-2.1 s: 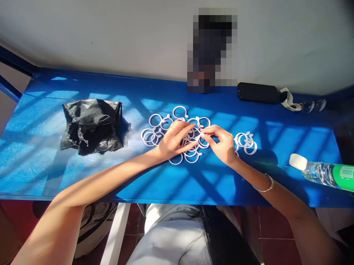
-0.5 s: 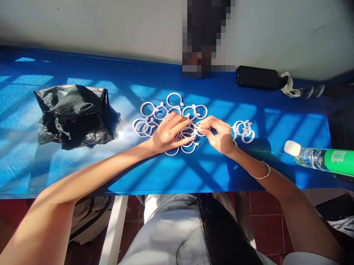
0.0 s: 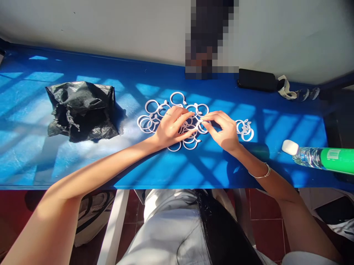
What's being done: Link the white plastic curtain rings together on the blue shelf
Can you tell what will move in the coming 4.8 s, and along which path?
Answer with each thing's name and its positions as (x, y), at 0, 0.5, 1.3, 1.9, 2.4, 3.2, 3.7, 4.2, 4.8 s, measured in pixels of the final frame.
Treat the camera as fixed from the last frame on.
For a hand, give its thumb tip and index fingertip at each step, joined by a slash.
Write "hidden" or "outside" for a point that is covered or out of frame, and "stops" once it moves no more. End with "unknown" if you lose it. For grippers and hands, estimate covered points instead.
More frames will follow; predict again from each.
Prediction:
white plastic curtain ring: (191, 124) (186, 117) hidden hidden hidden hidden hidden hidden hidden
white plastic curtain ring: hidden (230, 144) (234, 141) (202, 148) (204, 143) (199, 140) (197, 140) (195, 134) (191, 133)
white plastic curtain ring: hidden (229, 132) (240, 132) (217, 148) (223, 142) (237, 129) (232, 126) stops
left hand: (195, 130)/(198, 114) (191, 124)/(193, 106) (199, 142)/(203, 135) (211, 165)/(204, 153) (202, 151)/(203, 154) (198, 138)/(197, 143) (197, 138)/(196, 142) (197, 142)/(197, 132) (192, 131)/(191, 139)
right hand: (203, 121)/(202, 123) (231, 131)/(229, 127) (244, 128)/(244, 127) (206, 141)/(207, 141) (215, 134)/(217, 134) (244, 125)/(244, 126) (202, 143)/(201, 135) (203, 138)/(201, 138) (199, 138)/(201, 132)

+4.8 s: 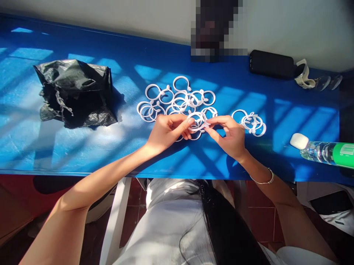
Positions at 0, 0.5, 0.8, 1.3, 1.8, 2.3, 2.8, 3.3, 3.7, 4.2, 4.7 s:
white plastic curtain ring: (195, 122) (195, 123) (195, 125) (195, 128) (192, 118) (181, 102) hidden hidden hidden hidden hidden
white plastic curtain ring: (240, 117) (240, 117) (240, 117) (240, 117) (240, 117) (241, 116) (235, 112) (208, 133) (204, 127) (202, 127) (199, 132)
left hand: (198, 120)/(196, 128) (201, 136)/(199, 113) (202, 136)/(201, 116) (203, 138)/(198, 120) (198, 125)/(195, 108) (188, 112)/(183, 92) (192, 121)/(197, 100) (205, 144)/(208, 132) (199, 135)/(196, 129) (203, 139)/(203, 116) (204, 142)/(200, 124)
right hand: (204, 128)/(206, 122) (205, 126)/(205, 122) (205, 126)/(204, 122) (206, 127)/(204, 128) (216, 119)/(210, 109) (232, 121)/(238, 103) (234, 112)/(231, 115) (215, 127)/(209, 141) (214, 128)/(211, 118) (212, 132)/(212, 132) (210, 132)/(210, 134)

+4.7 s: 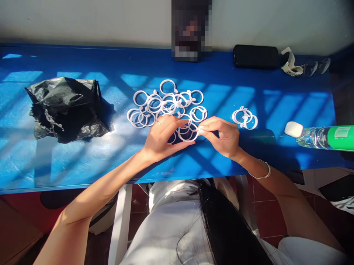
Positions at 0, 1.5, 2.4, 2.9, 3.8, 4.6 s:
white plastic curtain ring: (188, 132) (167, 108) hidden hidden hidden hidden
white plastic curtain ring: (240, 116) (235, 121) (211, 139) (203, 144) (202, 141) (194, 129)
white plastic curtain ring: hidden (241, 116) (214, 131) (222, 127) hidden hidden
left hand: (195, 142)/(188, 124) (172, 116)/(169, 97) (197, 152)/(208, 147) (195, 152)/(199, 151) (197, 146)/(200, 143) (200, 141)/(198, 117)
right hand: (198, 131)/(199, 133) (232, 115)/(233, 111) (211, 133)/(199, 128) (221, 122)/(208, 124) (207, 132)/(201, 130) (205, 125)/(203, 123)

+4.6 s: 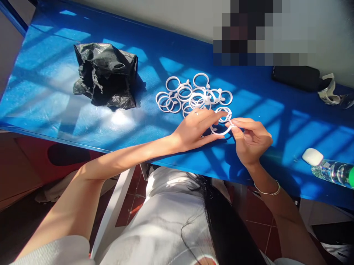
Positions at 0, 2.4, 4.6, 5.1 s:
white plastic curtain ring: hidden (244, 139) (228, 137) (227, 132)
right hand: (232, 126)/(230, 123) (239, 138)/(233, 137) (237, 132)/(228, 132) (239, 136)/(228, 121)

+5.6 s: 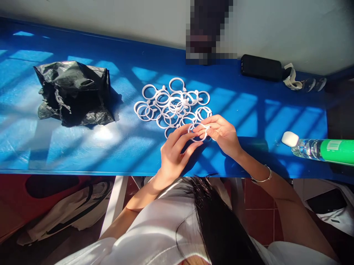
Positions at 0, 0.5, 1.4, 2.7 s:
white plastic curtain ring: (199, 132) (197, 136) (191, 133) hidden
white plastic curtain ring: hidden hidden (218, 135) (197, 141)
left hand: (199, 143)/(198, 135) (199, 144)/(195, 142) (196, 143)/(199, 134) (206, 150)/(197, 130)
right hand: (206, 128)/(202, 124) (202, 128)/(208, 129) (209, 131)/(211, 130) (205, 137)/(203, 137)

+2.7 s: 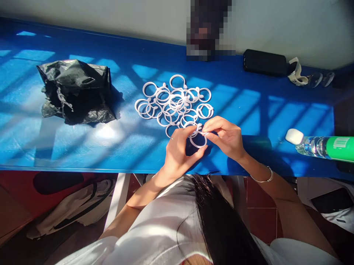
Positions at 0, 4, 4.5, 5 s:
right hand: (206, 134)/(204, 134) (203, 113)/(199, 111) (207, 113)/(204, 112) (206, 115)/(206, 112)

